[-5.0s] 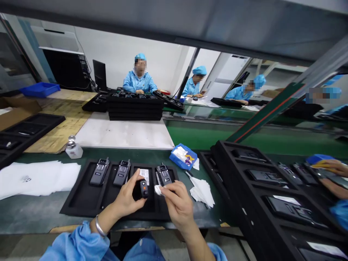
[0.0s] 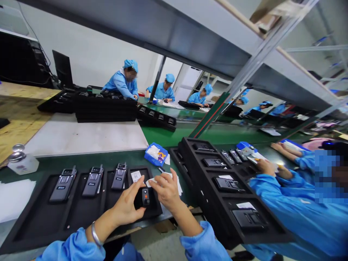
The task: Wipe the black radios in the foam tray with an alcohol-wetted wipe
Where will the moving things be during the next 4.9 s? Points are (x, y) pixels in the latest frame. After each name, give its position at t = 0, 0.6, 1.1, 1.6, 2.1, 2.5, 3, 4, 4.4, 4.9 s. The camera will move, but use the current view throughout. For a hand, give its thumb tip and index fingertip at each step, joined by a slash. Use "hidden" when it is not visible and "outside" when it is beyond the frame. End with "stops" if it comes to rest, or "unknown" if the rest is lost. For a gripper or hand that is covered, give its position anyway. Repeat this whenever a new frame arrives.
black two-way radio: (145, 196) (144, 198) (146, 199) (145, 198) (146, 201) (142, 178) stops
white cleaning wipe: (151, 182) (145, 190) (147, 190) (152, 187) (148, 194) (159, 192) (144, 199) (99, 219) (93, 219) (100, 215)
left hand: (140, 205)/(143, 177) (140, 205)/(144, 177) (141, 205)/(143, 177) (141, 205)/(143, 178) (141, 206)/(144, 178) (144, 180)/(137, 159) (135, 188)/(137, 182) (95, 209)/(100, 215) (89, 208)/(93, 210) (97, 211)/(97, 216)
right hand: (157, 183)/(148, 183) (156, 189)/(145, 190) (154, 191)/(143, 192) (160, 188)/(151, 186) (157, 194)/(146, 197) (170, 194)/(159, 190) unknown

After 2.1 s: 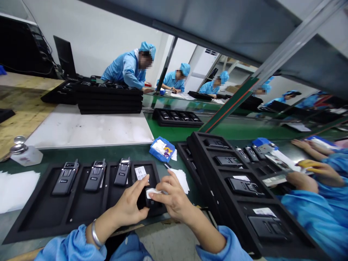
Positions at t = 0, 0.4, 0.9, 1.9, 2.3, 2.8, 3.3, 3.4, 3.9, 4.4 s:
black two-way radio: (150, 198) (146, 173) (142, 174) stops
white cleaning wipe: (152, 193) (164, 190) (147, 198) (98, 218) (92, 218) (100, 214) (95, 225) (97, 223) (104, 208) (104, 212)
left hand: (143, 204)/(147, 176) (147, 177)/(140, 154) (137, 185)/(140, 178) (93, 209)/(99, 214) (87, 207)/(93, 207) (95, 210)/(97, 214) (90, 213)/(92, 213) (90, 211)/(95, 207) (97, 224)/(106, 218) (96, 214)/(101, 218)
right hand: (161, 194)/(149, 196) (175, 194)/(164, 188) unknown

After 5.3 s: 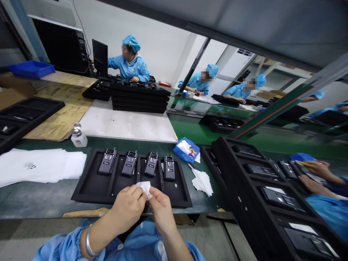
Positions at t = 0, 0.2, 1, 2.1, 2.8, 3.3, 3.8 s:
white cleaning wipe: (144, 189) (145, 190) (136, 198) (141, 189) (126, 185) stops
right hand: (145, 193)/(141, 185) (145, 194)/(141, 186) (149, 201)/(143, 193) (150, 176)/(148, 173) (127, 172)/(132, 170) (126, 174)/(129, 171) (132, 175)/(134, 175)

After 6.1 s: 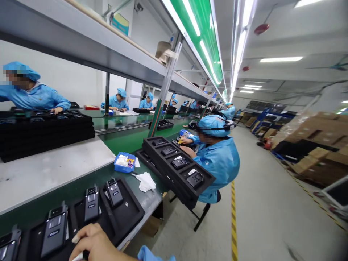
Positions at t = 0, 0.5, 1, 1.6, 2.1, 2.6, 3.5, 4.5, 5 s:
white cleaning wipe: (78, 256) outside outside outside outside outside (9, 250) outside (13, 246)

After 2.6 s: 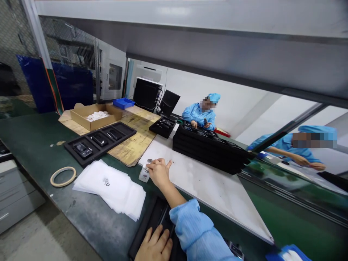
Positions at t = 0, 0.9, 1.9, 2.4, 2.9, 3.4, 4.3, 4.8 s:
white cleaning wipe: (148, 165) (178, 210) (178, 197) (181, 211) (175, 206) (217, 225) (209, 232) (199, 224)
left hand: outside/(172, 239) (167, 260)/(176, 237) (168, 257)/(177, 236) (165, 257)/(176, 237) (167, 257)/(178, 237) outside/(194, 257) outside outside
right hand: (149, 167)/(145, 168) (179, 206)/(172, 204) (182, 196)/(177, 197) (188, 211)/(181, 215) (181, 208)/(173, 208) (228, 226)/(214, 224) (213, 230)/(204, 230) (207, 228)/(200, 229)

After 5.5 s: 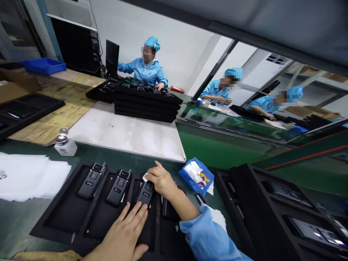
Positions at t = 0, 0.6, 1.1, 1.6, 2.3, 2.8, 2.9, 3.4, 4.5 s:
white cleaning wipe: (146, 177) (156, 184) (147, 178) (184, 190) (170, 185) (181, 191) (170, 185) (181, 204) (176, 214)
left hand: (144, 241)/(151, 213) (145, 238)/(151, 213) (141, 233)/(152, 212) (152, 238)/(163, 217) (177, 255)/(182, 221) (171, 250)/(180, 222) (171, 250)/(180, 222) (170, 245)/(178, 225) (163, 244)/(168, 227)
right hand: (155, 178)/(147, 181) (157, 179)/(151, 181) (155, 179)/(150, 182) (190, 187)/(180, 189) (176, 187)/(170, 189) (181, 187)/(174, 189) (177, 187)/(171, 188) (193, 206)/(181, 201) (185, 221)/(175, 216)

